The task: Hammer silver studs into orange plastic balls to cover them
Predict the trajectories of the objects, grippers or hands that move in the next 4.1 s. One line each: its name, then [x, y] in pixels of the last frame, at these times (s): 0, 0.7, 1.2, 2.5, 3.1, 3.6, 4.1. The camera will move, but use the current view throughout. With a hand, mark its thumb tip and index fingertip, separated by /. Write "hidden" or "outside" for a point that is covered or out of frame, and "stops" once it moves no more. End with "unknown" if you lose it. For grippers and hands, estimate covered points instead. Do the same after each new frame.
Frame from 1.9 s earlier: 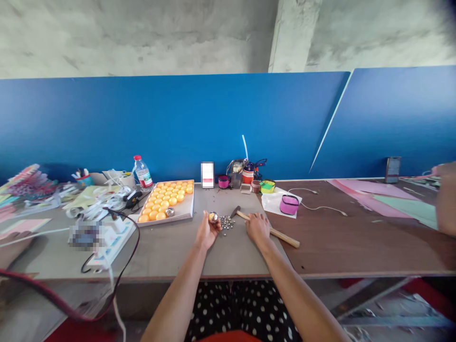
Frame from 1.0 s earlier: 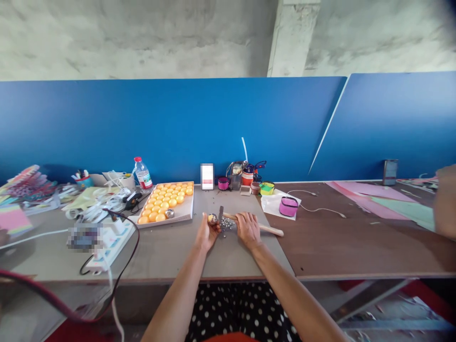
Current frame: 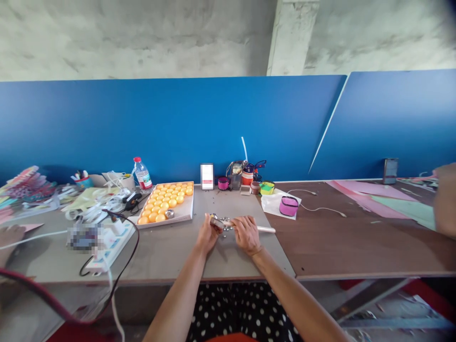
wooden-handled hammer: [242, 226] [243, 225] [244, 225] [249, 223] [265, 225] stops
right hand: [235, 225]/[231, 221] [234, 225]/[231, 222] [236, 224]/[232, 220] [238, 220]/[235, 216] [248, 218]/[247, 218] [240, 225]/[238, 227] [243, 220]/[239, 220]

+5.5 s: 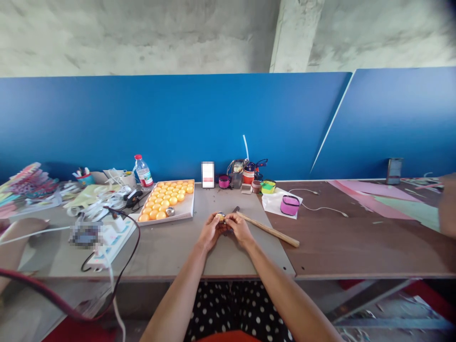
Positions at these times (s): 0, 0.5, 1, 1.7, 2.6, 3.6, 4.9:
right hand: [226, 220]/[226, 220] [226, 221]/[226, 221] [227, 222]/[229, 223] [239, 221]/[236, 215] [237, 220]/[233, 220] [229, 220]/[228, 222] [229, 222]/[227, 223]

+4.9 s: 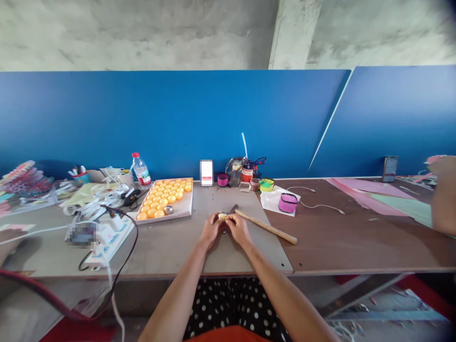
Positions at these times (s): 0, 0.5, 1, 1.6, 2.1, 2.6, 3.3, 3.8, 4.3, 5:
right hand: [228, 220]/[226, 221] [229, 220]/[228, 221] [236, 217]/[233, 213] [231, 223]/[229, 221] [230, 225]/[226, 222] [233, 218]/[229, 218] [229, 218]/[228, 218] [231, 219]/[230, 219] [240, 215]/[238, 213] [245, 219]/[245, 214]

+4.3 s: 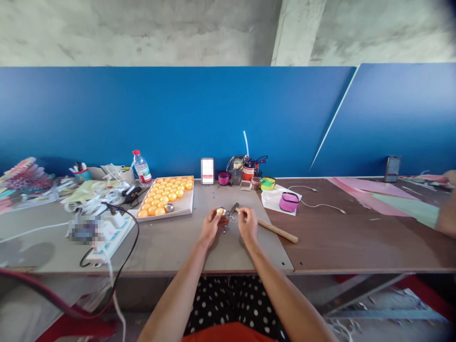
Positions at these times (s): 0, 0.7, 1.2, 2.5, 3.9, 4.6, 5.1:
wooden-handled hammer: [264, 223] [264, 223] [264, 224] [246, 224] stops
orange ball partly covered in silver studs: [221, 211] [218, 213] [217, 212] [214, 212] stops
left hand: [222, 212]/[222, 209] [222, 212]/[221, 210] [219, 210]/[219, 209] [214, 209]/[216, 207] [214, 210]/[214, 213] [211, 210]/[214, 214] [209, 209]/[215, 215]
right hand: [240, 213]/[239, 212] [246, 217]/[245, 213] [246, 215]/[244, 213] [236, 223]/[231, 217] [234, 224]/[229, 219] stops

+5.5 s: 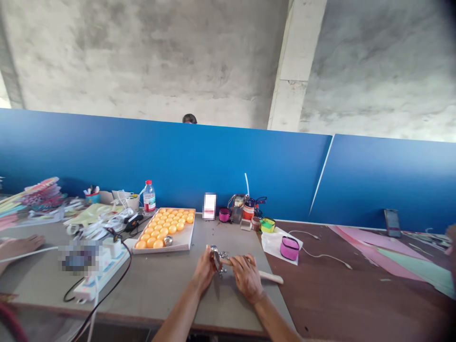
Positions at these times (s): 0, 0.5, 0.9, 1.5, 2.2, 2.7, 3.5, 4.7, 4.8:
wooden-handled hammer: [247, 269] [247, 269] [248, 270] [247, 269] [247, 269] [248, 268] [268, 274] stops
left hand: [211, 245]/[216, 254] [211, 244]/[216, 253] [210, 244]/[216, 254] [212, 245]/[217, 254] [213, 246]/[217, 253] [215, 247]/[216, 252] [208, 244]/[211, 250] [219, 251]/[215, 244] [218, 251]/[215, 243]
right hand: [235, 266]/[229, 260] [234, 266]/[228, 260] [235, 266]/[229, 260] [235, 266]/[229, 259] [234, 267]/[228, 261] [234, 267]/[228, 260] [253, 261]/[248, 261] [237, 258]/[233, 258] [233, 256]/[231, 257]

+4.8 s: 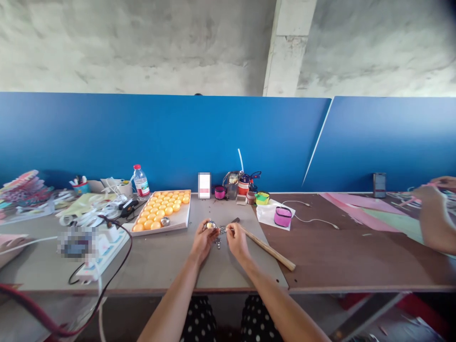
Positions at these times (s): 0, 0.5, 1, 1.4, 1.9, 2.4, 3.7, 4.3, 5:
wooden-handled hammer: [261, 243] [261, 243] [261, 243] [261, 243] [261, 243] [261, 243] [260, 241] [240, 237] [241, 238]
right hand: [229, 229]/[227, 231] [222, 227]/[221, 226] [220, 230]/[220, 231] [221, 230]/[220, 231] [221, 232]/[220, 233] [221, 231]/[223, 233] [246, 228]/[245, 229] [228, 237]/[225, 233] [228, 235]/[225, 231]

